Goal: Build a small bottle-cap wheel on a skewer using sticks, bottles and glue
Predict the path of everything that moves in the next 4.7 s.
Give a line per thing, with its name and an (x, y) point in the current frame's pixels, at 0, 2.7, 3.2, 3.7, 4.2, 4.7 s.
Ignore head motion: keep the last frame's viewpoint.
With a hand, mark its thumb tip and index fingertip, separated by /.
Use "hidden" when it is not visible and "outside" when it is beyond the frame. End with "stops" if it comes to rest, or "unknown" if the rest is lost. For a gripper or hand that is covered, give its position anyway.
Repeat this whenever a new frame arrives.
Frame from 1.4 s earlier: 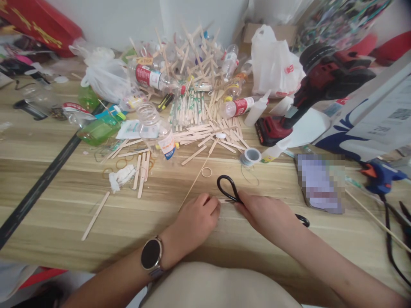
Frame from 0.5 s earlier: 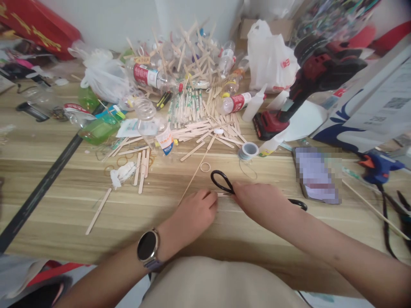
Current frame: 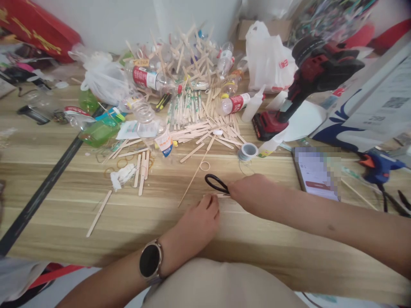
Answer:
black loop-handled scissors: (226, 189) hidden hidden hidden (243, 213) (247, 215)
flat wooden popsicle stick: (218, 196) (215, 196) (211, 195) stops
left hand: (213, 216)/(218, 204) (212, 220)/(211, 216) (207, 221)/(208, 214) stops

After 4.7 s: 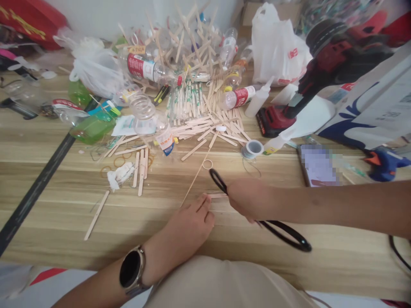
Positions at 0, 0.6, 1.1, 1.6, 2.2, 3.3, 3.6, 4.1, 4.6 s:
black loop-handled scissors: (252, 216) (254, 218) (245, 213) (252, 218) (255, 216) (239, 223) (246, 206) (245, 206) (247, 218)
flat wooden popsicle stick: (213, 196) (214, 197) (220, 198) (222, 194) (226, 191) (223, 194) (222, 194) stops
left hand: (207, 222)/(209, 214) (209, 211)/(212, 211) (219, 199)/(217, 204) (220, 203)/(221, 206) (224, 200)/(223, 208) (216, 205)/(221, 210) (215, 203)/(219, 209) stops
right hand: (245, 205)/(247, 219) (238, 204)/(243, 217) (240, 205)/(239, 210) (234, 204)/(243, 231) (237, 201)/(237, 226) (235, 207)/(228, 211) (231, 204)/(230, 222) (229, 204)/(226, 215) (229, 200)/(233, 231)

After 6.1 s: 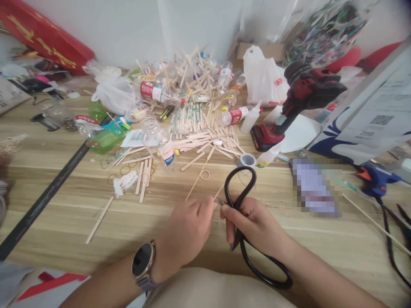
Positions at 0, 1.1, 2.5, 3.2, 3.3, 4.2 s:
black loop-handled scissors: (240, 222) (268, 220) (253, 223) (241, 231) (241, 222) (229, 216)
flat wooden popsicle stick: (215, 198) (205, 188) (218, 201) (218, 207) (218, 205) (205, 199)
left hand: (210, 206)/(213, 214) (205, 193)/(208, 208) (215, 209)/(216, 222) (215, 216)/(216, 225) (213, 219)/(214, 226) (192, 214)/(199, 222)
right hand: (222, 204)/(229, 242) (239, 210)/(230, 217) (230, 215)/(221, 215) (233, 218)/(226, 223) (228, 218)/(228, 230) (208, 205)/(214, 228)

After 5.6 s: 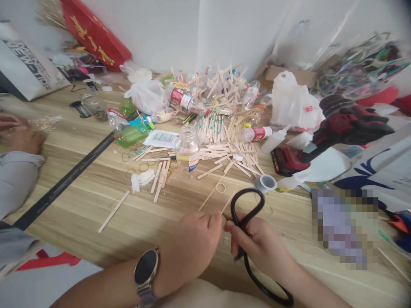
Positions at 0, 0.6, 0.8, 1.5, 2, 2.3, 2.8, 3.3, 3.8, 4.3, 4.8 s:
black loop-handled scissors: (245, 237) (257, 247) (260, 251) (254, 240) (239, 249) (258, 247) (254, 241) (257, 245) (264, 241) (275, 246) (266, 240)
flat wooden popsicle stick: (222, 213) (231, 218) (233, 219) (233, 221) (230, 219) (232, 218) (232, 219) (231, 216) (240, 227) (232, 215) (234, 218)
left hand: (210, 223)/(217, 223) (226, 229)/(226, 233) (228, 229)/(228, 230) (228, 230)/(229, 231) (224, 228)/(228, 234) (227, 228)/(228, 226) (227, 227)/(227, 233) (231, 223)/(231, 221) (243, 226)/(230, 242) (234, 219)/(239, 220) (235, 223)/(238, 230)
right hand: (226, 220)/(231, 254) (235, 227)/(243, 271) (237, 229)/(245, 272) (240, 231)/(240, 253) (245, 233)/(236, 233) (236, 227)/(237, 255) (237, 229)/(237, 250) (237, 224)/(243, 263) (240, 235)/(239, 258) (250, 235)/(249, 257) (246, 234)/(237, 235)

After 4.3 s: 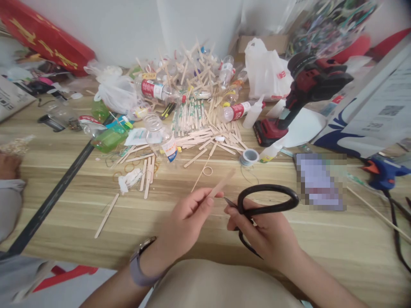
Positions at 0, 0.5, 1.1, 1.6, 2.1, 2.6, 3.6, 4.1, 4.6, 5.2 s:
black loop-handled scissors: (254, 210) (246, 207) (239, 213) (245, 210) (233, 217) (230, 216) (243, 220) (242, 206) (226, 223) (221, 224)
flat wooden popsicle stick: (213, 192) (216, 195) (217, 196) (220, 197) (216, 196) (216, 194) (217, 191) (201, 183) (211, 194) (210, 197)
left hand: (214, 196)/(222, 196) (215, 199)/(222, 205) (215, 203)/(220, 214) (212, 213)/(221, 200) (209, 209)/(217, 199) (210, 206)/(216, 196) (208, 203)/(215, 189) (200, 185)/(206, 186) (211, 198)/(213, 210) (212, 202)/(213, 214)
right hand: (230, 207)/(233, 226) (227, 206)/(221, 209) (231, 209)/(223, 211) (228, 209)/(229, 226) (225, 204)/(223, 213) (225, 203)/(222, 209) (219, 197)/(223, 220) (228, 205)/(224, 207) (232, 203)/(223, 198) (234, 201)/(228, 200)

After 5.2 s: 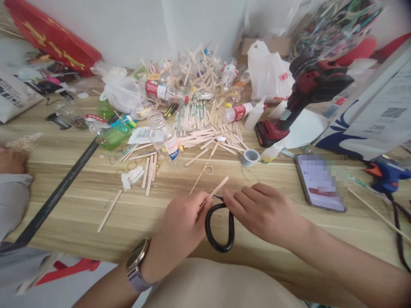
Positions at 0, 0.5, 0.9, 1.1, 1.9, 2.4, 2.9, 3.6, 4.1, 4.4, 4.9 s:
black loop-handled scissors: (220, 221) (240, 202) (226, 217) (224, 214) (243, 214) (240, 211) (241, 214) (246, 202) (230, 225) (245, 216) (251, 206)
flat wooden popsicle stick: (211, 195) (218, 194) (216, 193) (216, 192) (217, 189) (217, 188) (213, 187) (216, 191) (220, 195) (220, 193) (213, 193)
left hand: (212, 199)/(213, 211) (214, 205)/(217, 203) (210, 202)/(217, 202) (210, 201)/(216, 202) (210, 200)/(214, 192) (209, 199)/(214, 192) (206, 195)/(212, 184) (215, 196)/(213, 214) (215, 208)/(220, 204) (211, 204)/(218, 191) (210, 198)/(212, 203)
right hand: (234, 199)/(228, 198) (223, 202)/(226, 218) (234, 201)/(226, 198) (230, 200)/(223, 199) (220, 195)/(217, 216) (221, 197)/(220, 216) (221, 198)/(225, 220) (226, 200)/(224, 206) (245, 204)/(230, 199) (223, 202)/(233, 234) (236, 198)/(246, 216)

